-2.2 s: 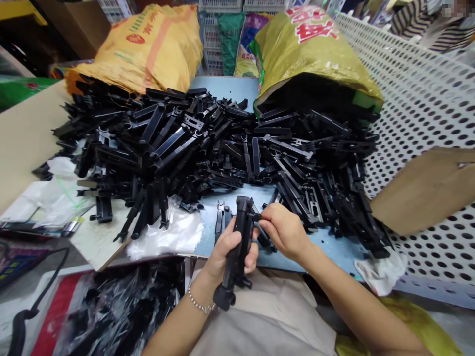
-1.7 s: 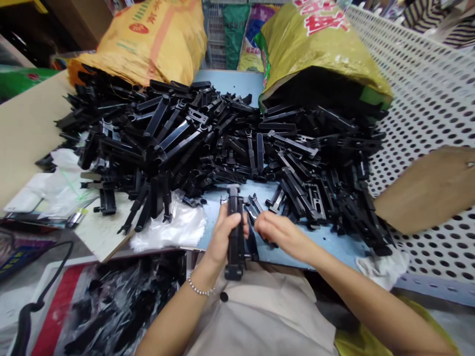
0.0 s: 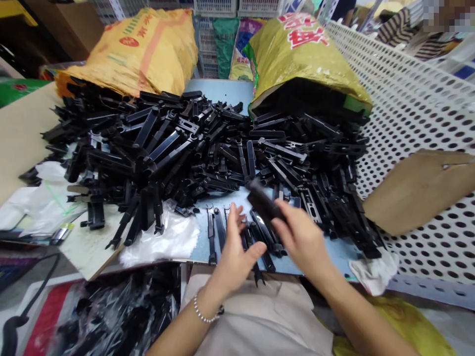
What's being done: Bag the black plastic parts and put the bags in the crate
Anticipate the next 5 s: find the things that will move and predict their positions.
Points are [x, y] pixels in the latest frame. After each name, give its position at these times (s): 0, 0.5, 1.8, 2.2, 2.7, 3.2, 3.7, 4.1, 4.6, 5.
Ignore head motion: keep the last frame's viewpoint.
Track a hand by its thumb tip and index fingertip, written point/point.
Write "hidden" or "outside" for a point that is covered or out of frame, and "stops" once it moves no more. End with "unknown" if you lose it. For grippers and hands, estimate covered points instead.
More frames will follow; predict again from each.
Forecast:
black plastic part set: [266, 206] [252, 242] [196, 249] [210, 236] [204, 240] [200, 240] [210, 222] [201, 218] [234, 217] [252, 209]
long black plastic part: hidden hidden hidden hidden hidden hidden [153, 212] [153, 212] [137, 208] [151, 126]
left hand: [252, 239]/[232, 208] [262, 252]/[245, 214] [199, 235]/[191, 222] [213, 225]/[208, 212] [205, 229]/[207, 219] [196, 236]/[184, 223] [172, 248]/[177, 255] [167, 224]/[140, 211] [150, 223]/[131, 217] [168, 129]/[156, 131]
right hand: [282, 225]/[278, 205] [258, 210]/[261, 224] [293, 219]/[284, 209] [278, 249]/[269, 231] [364, 227]/[364, 206] [212, 264]/[207, 232] [214, 239]/[210, 238] [204, 236]/[201, 234] [240, 234]/[232, 231] [257, 227]/[247, 223]

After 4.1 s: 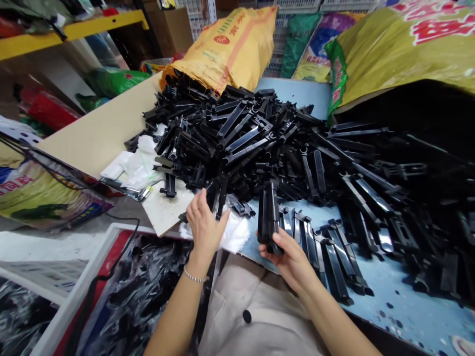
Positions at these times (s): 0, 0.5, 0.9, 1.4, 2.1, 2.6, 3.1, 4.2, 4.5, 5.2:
black plastic part set: [269, 216] [306, 226] [332, 225] [305, 222] [261, 213] [263, 223] [275, 223] [295, 219] [298, 220] [288, 256]
long black plastic part: [217, 196] [205, 188] [258, 115] hidden hidden hidden hidden hidden hidden hidden
clear plastic bag: hidden hidden hidden hidden hidden [228, 238] [239, 235] [257, 232] [259, 233] [265, 232]
stack of clear plastic bags: [221, 229] [221, 229] [221, 229] [217, 217] [210, 219] [215, 219] stops
left hand: [229, 210]/[210, 192] [213, 205]/[199, 194] [277, 120]/[255, 120] [244, 221]/[235, 212] [236, 232]/[233, 230] [233, 243]/[227, 249] [244, 250]/[240, 246] [258, 241]/[259, 249] [251, 240]/[250, 243] [254, 250]/[270, 230]
right hand: [272, 235]/[264, 231] [314, 247]/[298, 239] [340, 247]/[320, 238] [312, 242]/[296, 235] [269, 233]/[263, 225] [271, 240]/[260, 233] [283, 240]/[274, 235] [305, 238]/[292, 232] [310, 240]/[294, 236] [297, 253]/[281, 267]

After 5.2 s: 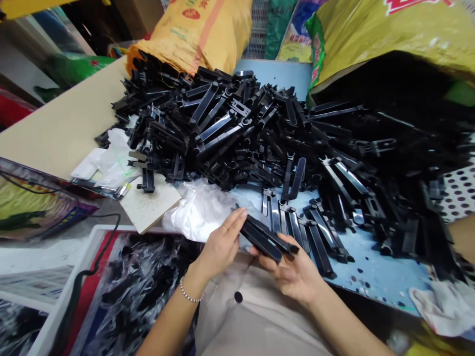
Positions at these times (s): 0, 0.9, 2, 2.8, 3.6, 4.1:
black plastic part set: [266, 238] [151, 289] hidden hidden hidden hidden
black plastic part set: hidden [279, 217] [279, 217] [279, 217] [275, 216] [290, 224]
clear plastic bag: [243, 218] [161, 285] hidden hidden hidden hidden
clear plastic bag: hidden [235, 231] [247, 215] [239, 212] [239, 223] [239, 230]
left hand: [235, 236]/[247, 215] [146, 295]/[150, 294] [256, 241]/[240, 217] [229, 221]/[241, 213] [218, 222]/[208, 222] [222, 224]/[233, 216]
right hand: [275, 235]/[260, 249] [240, 242]/[229, 231] [247, 218]/[257, 229] [252, 219]/[252, 223] [267, 220]/[267, 222] [293, 224]/[286, 208]

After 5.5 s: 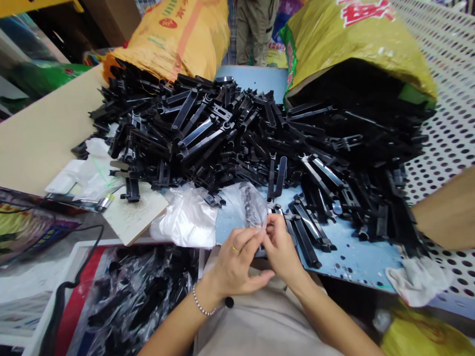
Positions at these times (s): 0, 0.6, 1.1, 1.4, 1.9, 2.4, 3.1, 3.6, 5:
black plastic part set: [252, 216] [246, 232] [182, 293] hidden hidden hidden hidden hidden hidden
black plastic part set: [289, 233] [284, 232] [281, 231] [279, 231] [274, 229] [246, 214] [219, 217] [209, 245] hidden
clear plastic bag: [246, 208] [248, 220] [181, 287] hidden hidden hidden hidden hidden hidden
clear plastic bag: hidden hidden hidden hidden hidden [200, 220] [193, 219] [195, 214] [169, 289]
stack of clear plastic bags: [186, 216] [186, 216] [186, 216] [186, 216] [174, 222] [169, 219] stops
left hand: [267, 265]/[266, 237] [243, 250]/[252, 245] [187, 306]/[186, 307] unknown
right hand: [260, 230]/[265, 225] [267, 215]/[262, 214] [285, 236]/[283, 231] [283, 239]/[286, 230] [283, 234]/[281, 223] [245, 231]/[242, 231] [213, 229]/[212, 226] [216, 252]/[216, 258] [225, 229]/[219, 221]

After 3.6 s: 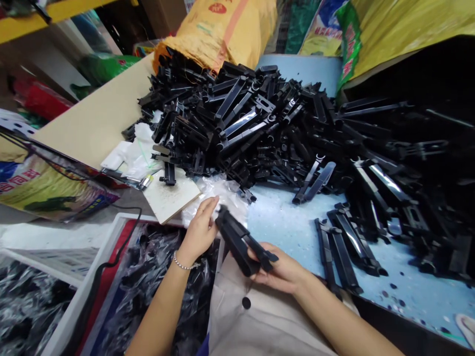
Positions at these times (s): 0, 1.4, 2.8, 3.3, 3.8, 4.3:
black plastic part set: [336, 257] [336, 257] [252, 228] [263, 237] [210, 289] hidden
black plastic part set: [356, 241] [356, 241] [356, 241] [356, 241] [356, 241] [303, 235]
clear plastic bag: [225, 206] [193, 273] hidden hidden hidden hidden
clear plastic bag: hidden hidden [225, 205] [231, 211] [213, 280] hidden
left hand: [209, 223]/[218, 198] [211, 285]/[205, 292] [222, 227]/[233, 208] [234, 242]/[247, 225] [221, 286]/[232, 263] unknown
right hand: [248, 249]/[245, 254] [254, 227]/[249, 217] [257, 231]/[248, 238] [268, 239]/[259, 247] [274, 258]/[264, 245] [317, 247]/[298, 240]

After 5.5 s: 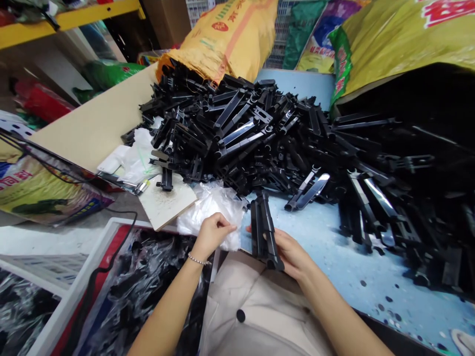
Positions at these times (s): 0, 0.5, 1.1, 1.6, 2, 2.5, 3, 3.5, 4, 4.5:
black plastic part set: [264, 231] [260, 222] [230, 233] [171, 298] hidden hidden hidden hidden hidden hidden
clear plastic bag: [229, 216] [232, 221] [232, 216] [175, 292] hidden hidden hidden hidden hidden hidden
heap of black plastic parts: [230, 131] [230, 131] [230, 131] [230, 131] [230, 131] [230, 131] [230, 131] [226, 118] [235, 117] [239, 116]
left hand: [234, 226]/[227, 230] [217, 227]/[227, 223] [227, 262]/[247, 244] [177, 298]/[186, 284] unknown
right hand: [261, 237]/[254, 233] [261, 237]/[256, 231] [237, 243]/[237, 247] [225, 240]/[223, 221] [214, 241]/[207, 228] [212, 239]/[207, 222] [205, 225]/[202, 213] [226, 186]/[224, 177] [264, 156]/[260, 150] [275, 155]/[273, 158]

